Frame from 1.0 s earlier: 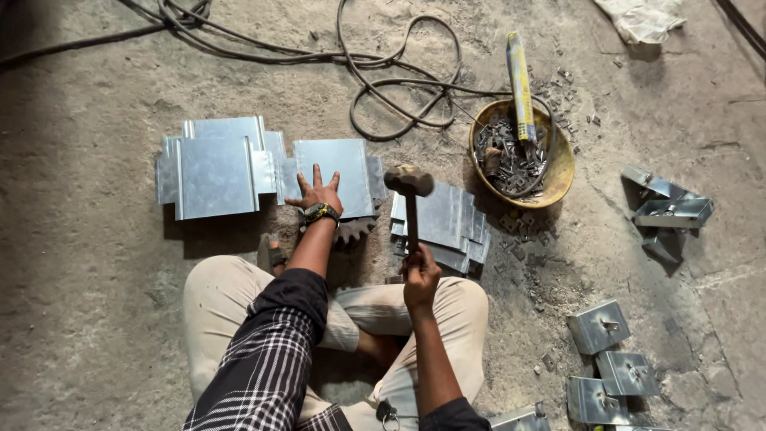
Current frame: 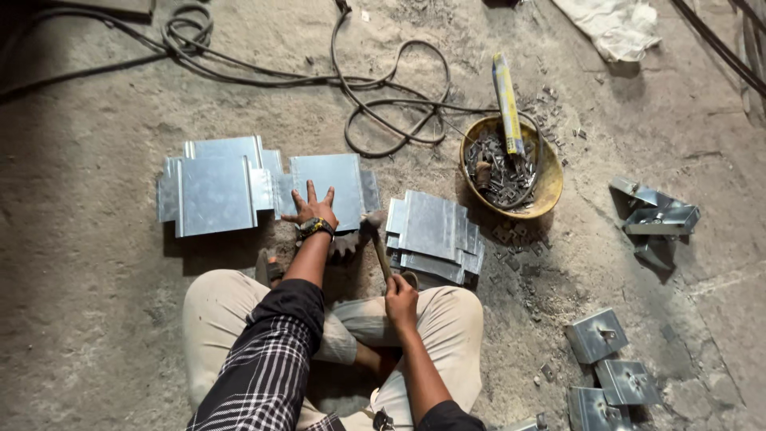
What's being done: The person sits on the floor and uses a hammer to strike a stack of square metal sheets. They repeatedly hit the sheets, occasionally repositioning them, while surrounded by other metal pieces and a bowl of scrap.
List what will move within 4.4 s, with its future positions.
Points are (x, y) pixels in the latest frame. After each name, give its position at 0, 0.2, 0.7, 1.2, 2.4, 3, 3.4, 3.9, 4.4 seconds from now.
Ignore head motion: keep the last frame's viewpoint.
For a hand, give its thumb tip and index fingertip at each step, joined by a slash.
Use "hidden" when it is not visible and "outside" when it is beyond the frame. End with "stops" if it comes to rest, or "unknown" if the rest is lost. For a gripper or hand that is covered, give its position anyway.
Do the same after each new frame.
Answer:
small sledge hammer: (379, 245) (386, 236) (395, 218) (390, 213) (392, 211) (370, 223) (383, 216) (371, 230) (410, 193)
square metal sheet with side tabs: (327, 193) (326, 192) (327, 193) (329, 204) (326, 219) (323, 218) (324, 217) (319, 218) (329, 223)
left hand: (335, 223)/(332, 185) (334, 228)/(329, 191) (337, 227)/(331, 189) (330, 227)/(332, 195) (339, 241)/(329, 188) (335, 240)/(330, 188) (335, 239)/(330, 187) (336, 238)/(330, 188) (338, 249)/(339, 196)
right hand: (392, 272)/(393, 268) (399, 272)/(398, 269) (400, 265)/(399, 259) (398, 254)/(394, 246) (396, 242)/(395, 234) (384, 249)/(382, 242) (388, 246)/(382, 241) (385, 256)/(381, 252) (407, 229)/(403, 221)

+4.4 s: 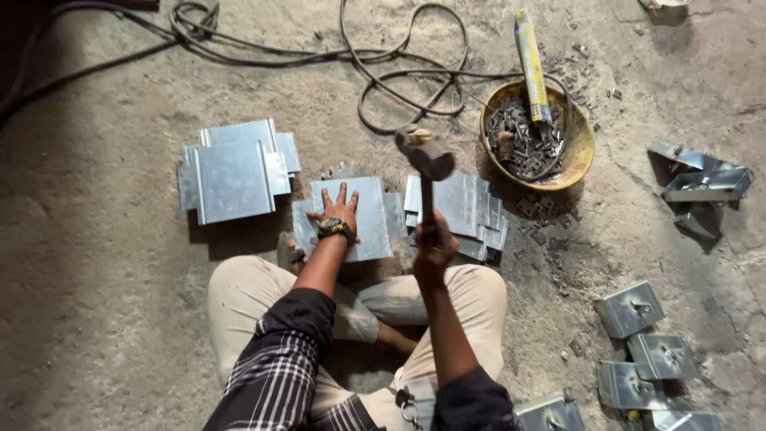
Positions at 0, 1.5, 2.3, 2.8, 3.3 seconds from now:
small sledge hammer: (427, 187) (403, 211) (414, 202) (401, 203) (406, 209)
right hand: (426, 224)/(421, 216) (415, 246)/(411, 232) (422, 248)/(417, 235) (413, 243)/(410, 233) (417, 243)/(409, 239)

